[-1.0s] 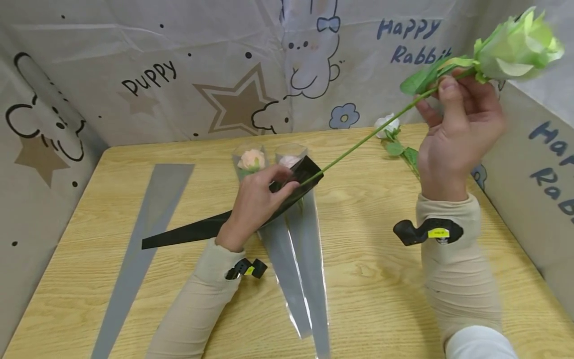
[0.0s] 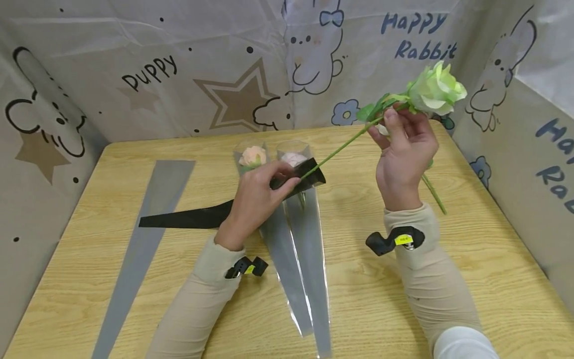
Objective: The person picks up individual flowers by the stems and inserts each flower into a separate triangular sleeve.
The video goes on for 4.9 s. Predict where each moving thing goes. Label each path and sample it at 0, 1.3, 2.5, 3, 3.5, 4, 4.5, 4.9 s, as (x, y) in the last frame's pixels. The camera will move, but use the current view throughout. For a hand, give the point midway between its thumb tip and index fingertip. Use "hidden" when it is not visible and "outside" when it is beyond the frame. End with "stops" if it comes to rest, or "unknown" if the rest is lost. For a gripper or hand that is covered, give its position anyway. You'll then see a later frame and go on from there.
light green rose: (404, 101) (368, 116) (343, 133) (334, 141) (333, 147) (335, 146) (332, 157) (340, 154)
black triangular sleeve: (224, 212) (219, 217) (269, 194) (269, 196) (274, 200) (276, 200) (225, 220) (273, 202)
left hand: (290, 176) (283, 168) (279, 163) (280, 163) (288, 168) (288, 171) (292, 173) (281, 166)
right hand: (381, 110) (346, 127) (322, 142) (313, 148) (317, 156) (320, 155) (317, 164) (330, 153)

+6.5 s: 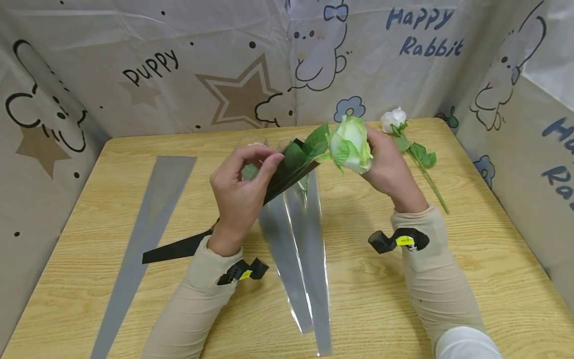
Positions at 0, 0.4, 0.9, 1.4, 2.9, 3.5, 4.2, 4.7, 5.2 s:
light green rose: (335, 151) (336, 152) (332, 156) (330, 159) (316, 162) (312, 156) (308, 158) (305, 162) (306, 164)
black triangular sleeve: (267, 196) (269, 197) (218, 225) (213, 230) (210, 229) (210, 229) (211, 228) (214, 227) (218, 228)
left hand: (271, 157) (272, 158) (284, 167) (286, 168) (270, 153) (268, 152) (268, 152) (272, 156) (280, 159)
right hand: (336, 147) (335, 148) (336, 148) (332, 150) (333, 132) (332, 133) (330, 141) (327, 146) (327, 148)

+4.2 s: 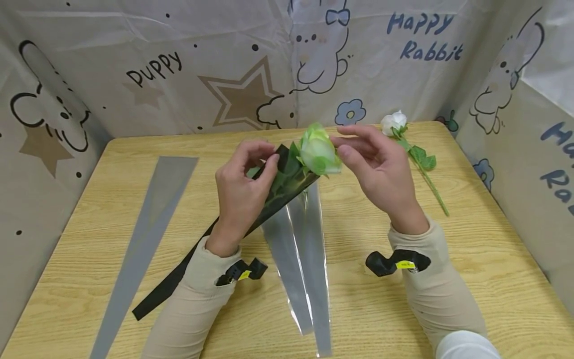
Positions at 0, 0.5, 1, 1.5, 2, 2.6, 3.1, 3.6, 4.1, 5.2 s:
light green rose: (309, 160) (307, 163) (308, 165) (313, 162) (319, 168) (314, 174) (308, 176) (303, 169) (300, 173) (299, 171)
left hand: (270, 153) (274, 157) (282, 160) (273, 156) (282, 161) (289, 165) (282, 161) (278, 158) stops
right hand: (331, 143) (329, 148) (329, 149) (335, 138) (328, 135) (318, 144) (316, 146) (322, 147) (314, 154) (315, 157)

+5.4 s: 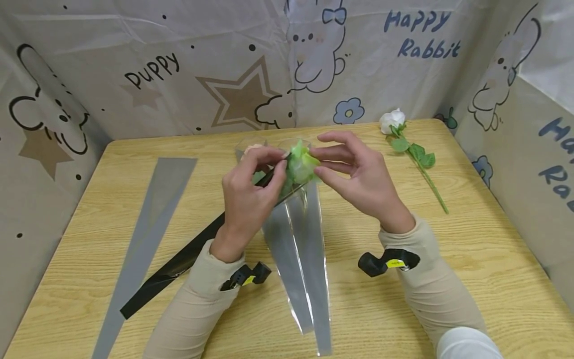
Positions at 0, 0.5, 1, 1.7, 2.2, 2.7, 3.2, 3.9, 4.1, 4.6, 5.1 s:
light green rose: (297, 170) (295, 175) (292, 184) (288, 191) (287, 188) (287, 187) (287, 190) (297, 161) (310, 145) (366, 102) (371, 97)
black triangular sleeve: (218, 226) (217, 227) (216, 227) (217, 226) (215, 226) (215, 226) (215, 225) (271, 199) (276, 195) (311, 164) (341, 179)
left hand: (278, 159) (278, 160) (278, 160) (278, 160) (275, 159) (274, 159) (274, 159) (268, 154) (269, 154) (283, 162) (304, 182)
right hand: (310, 158) (308, 160) (301, 168) (293, 175) (316, 151) (280, 196) (260, 210) (277, 183) (290, 170) (341, 129) (358, 123)

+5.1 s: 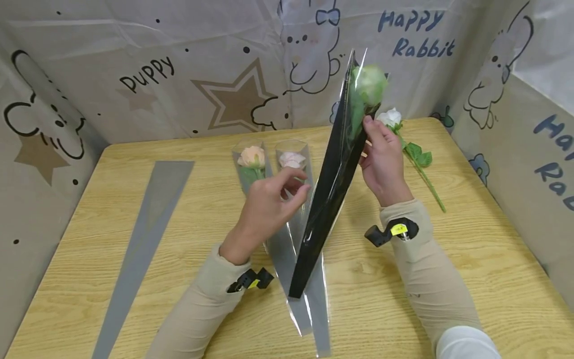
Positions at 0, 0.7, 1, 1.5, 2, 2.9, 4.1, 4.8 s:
light green rose: (365, 97) (340, 135) (335, 147) (322, 154) (320, 156) (309, 159) stops
black triangular sleeve: (336, 179) (345, 205) (339, 213) (331, 219) (330, 221) (324, 226) stops
left hand: (299, 183) (290, 178) (289, 177) (288, 177) (286, 177) (283, 174) (262, 165) (191, 155)
right hand: (353, 123) (341, 151) (334, 162) (326, 167) (323, 168) (313, 173) (328, 161) (324, 162)

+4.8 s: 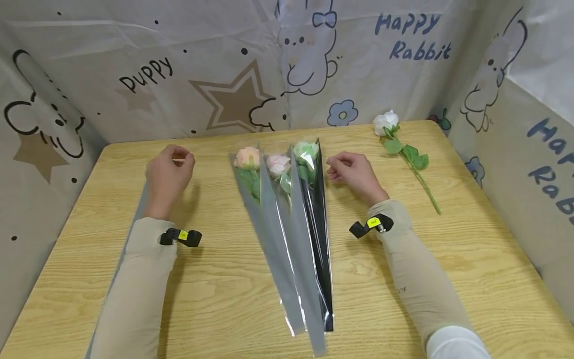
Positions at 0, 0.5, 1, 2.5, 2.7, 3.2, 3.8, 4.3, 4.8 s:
empty grey triangular sleeve: (130, 234) (167, 200) (164, 200) (201, 214) (215, 211) (255, 203) (290, 189) (291, 192) (289, 196)
left hand: (188, 154) (159, 165) (155, 176) (191, 143) (201, 140) (227, 138) (238, 139) (242, 149) (239, 151)
right hand: (320, 163) (319, 164) (319, 166) (318, 165) (317, 166) (307, 168) (294, 179) (298, 182) (294, 189)

